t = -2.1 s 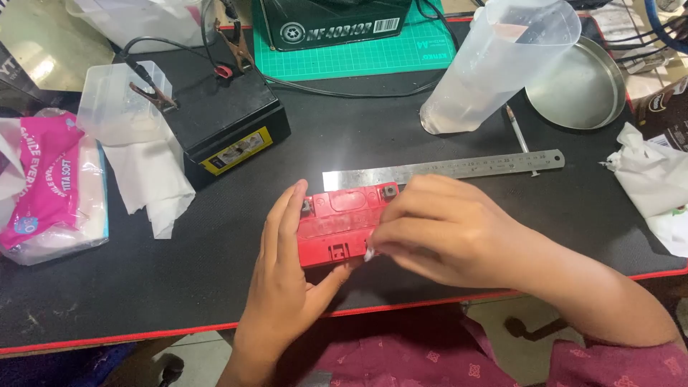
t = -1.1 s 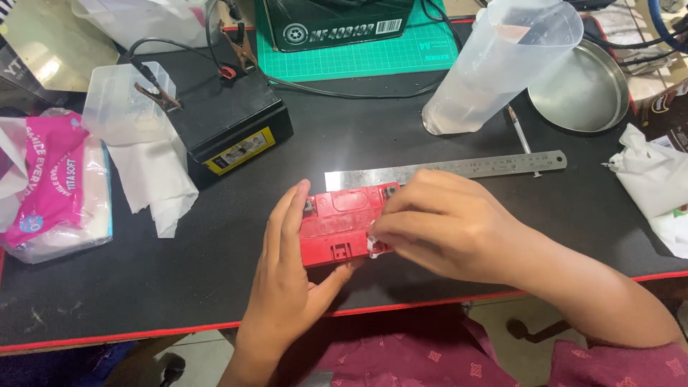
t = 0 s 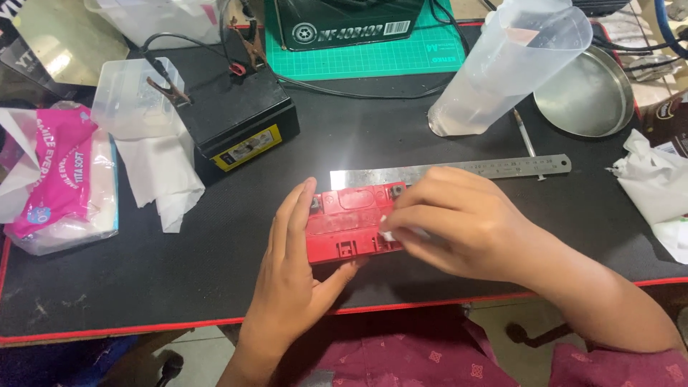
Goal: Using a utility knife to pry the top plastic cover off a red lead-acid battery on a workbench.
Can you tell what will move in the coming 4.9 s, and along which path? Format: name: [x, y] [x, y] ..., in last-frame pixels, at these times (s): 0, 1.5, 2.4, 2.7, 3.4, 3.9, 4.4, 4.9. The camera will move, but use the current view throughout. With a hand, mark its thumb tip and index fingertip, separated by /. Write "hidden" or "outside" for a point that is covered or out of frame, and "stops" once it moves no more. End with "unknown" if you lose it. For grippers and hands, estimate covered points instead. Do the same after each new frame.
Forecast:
small white tissue wad: [386, 231] [376, 251] [378, 256] [377, 257] [376, 259] [375, 259] [375, 260] [381, 241]
right hand: [392, 227]/[386, 226] [385, 240]/[378, 239] [388, 246]/[379, 245] [389, 247]/[380, 247] [388, 249]/[379, 248] [388, 246]/[379, 248] [388, 250]/[378, 250] [399, 232]/[391, 225]

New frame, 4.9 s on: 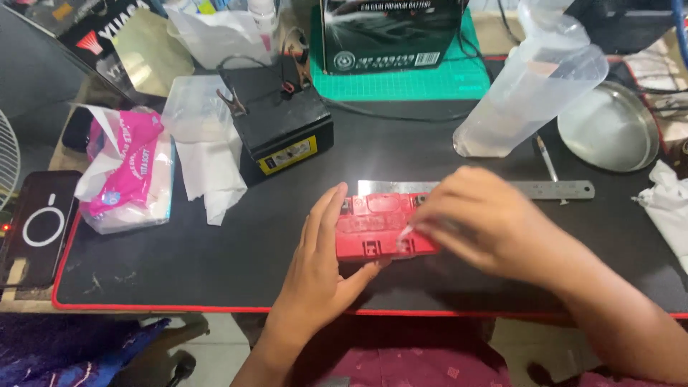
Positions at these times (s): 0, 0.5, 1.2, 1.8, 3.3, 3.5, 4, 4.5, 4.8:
small white tissue wad: [405, 235] [401, 213] [384, 203] [350, 200] [337, 230] [333, 235] [322, 249] [365, 235] [387, 228]
left hand: [383, 262]/[342, 190] [383, 260]/[341, 187] [381, 262]/[339, 190] [379, 261]/[339, 190] [382, 261]/[334, 189] [381, 259]/[333, 189] [359, 262]/[334, 190] [370, 259]/[334, 190] [381, 261]/[334, 187]
right hand: [422, 228]/[415, 222] [402, 211]/[401, 205] [395, 189]/[404, 194] [367, 200]/[363, 200] [354, 237]/[351, 237] [387, 246]/[377, 248] [338, 265]/[323, 255] [351, 259]/[337, 268] [450, 201]/[431, 197]

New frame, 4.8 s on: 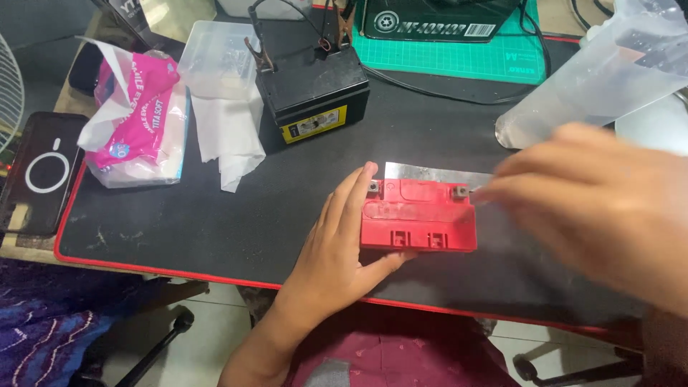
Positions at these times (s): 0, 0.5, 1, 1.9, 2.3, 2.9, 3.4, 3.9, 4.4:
small white tissue wad: [429, 223] [466, 214] [414, 219] [385, 199] [373, 191] [430, 109] [391, 156] [397, 173] [404, 192]
left hand: [408, 255]/[369, 169] [410, 252]/[373, 167] [408, 253]/[370, 170] [409, 256]/[370, 169] [411, 259]/[372, 171] [408, 261]/[357, 167] [406, 255]/[354, 163] [409, 255]/[359, 167] [411, 258]/[362, 163]
right hand: [508, 202]/[485, 194] [489, 223]/[469, 214] [432, 230]/[415, 223] [434, 189]/[431, 188] [404, 191]/[385, 190] [458, 117]/[434, 114] [399, 160]/[396, 160] [380, 175]/[355, 160] [413, 197]/[412, 195]

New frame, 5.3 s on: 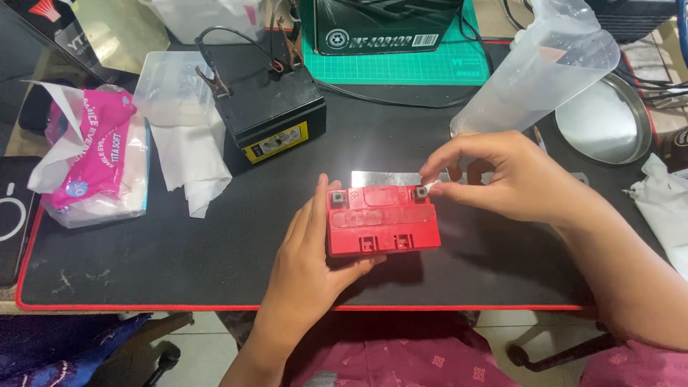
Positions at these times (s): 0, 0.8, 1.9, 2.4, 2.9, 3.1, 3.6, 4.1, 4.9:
steel ruler: [469, 180] [469, 180] [469, 180] [469, 180] [471, 195] [468, 197] [464, 194] [460, 197] [456, 204]
right hand: [433, 192]/[427, 180] [434, 172]/[423, 173] unknown

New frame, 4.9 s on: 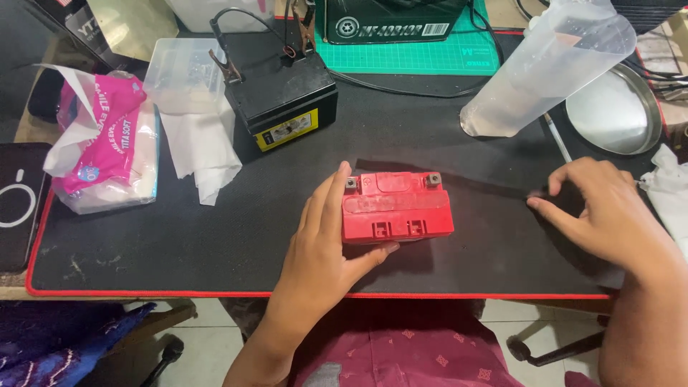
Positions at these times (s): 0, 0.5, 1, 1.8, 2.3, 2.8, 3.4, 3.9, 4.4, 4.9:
steel ruler: [473, 184] [561, 198] [591, 198] [463, 206] [461, 208] [496, 243] [573, 320] [457, 259] [439, 216] [477, 239]
left hand: [395, 250]/[344, 168] [394, 250]/[343, 169] [393, 251]/[343, 170] [393, 252]/[342, 171] [393, 253]/[341, 169] [470, 333]/[474, 312] [412, 295]/[418, 293] [406, 293]/[400, 268] [380, 246]/[352, 177] [380, 245]/[350, 178]
right hand: [535, 204]/[558, 201] [643, 226]/[638, 212] outside/[668, 267] [480, 223]/[517, 213] [479, 221]/[512, 216] unknown

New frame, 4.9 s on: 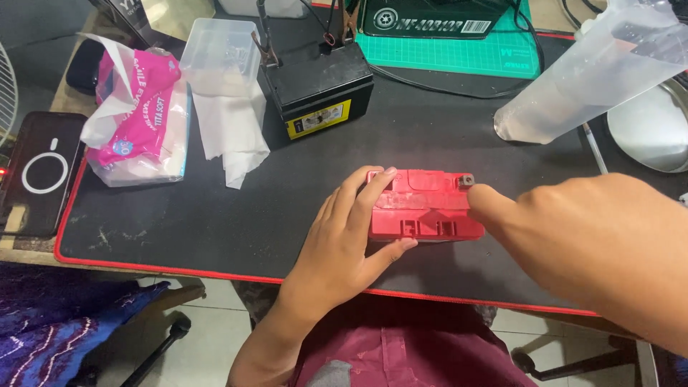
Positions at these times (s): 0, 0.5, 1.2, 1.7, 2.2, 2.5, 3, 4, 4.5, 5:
red lead-acid battery: [426, 205] [427, 207] [429, 206] [429, 206] [430, 206] [429, 203] [429, 205] [434, 199] [435, 204] [439, 200]
steel ruler: [517, 245] [565, 278] [582, 228] [561, 284] [565, 243] [514, 228] [496, 224] [462, 216] [474, 224] [596, 246]
left hand: [412, 244]/[389, 174] [413, 244]/[389, 177] [413, 244]/[391, 180] [416, 243]/[390, 179] [417, 242]/[391, 179] [417, 242]/[390, 178] [416, 243]/[390, 181] [426, 206]/[426, 190] [423, 215]/[418, 199] [428, 224]/[419, 202]
right hand: [533, 232]/[519, 222] [505, 234]/[500, 239] [490, 213]/[499, 218] [476, 248]/[462, 223] [518, 228]/[494, 227] [554, 224]/[506, 221] [524, 232]/[506, 218] [522, 220]/[519, 226] [562, 233]/[533, 224] [549, 219]/[515, 219]

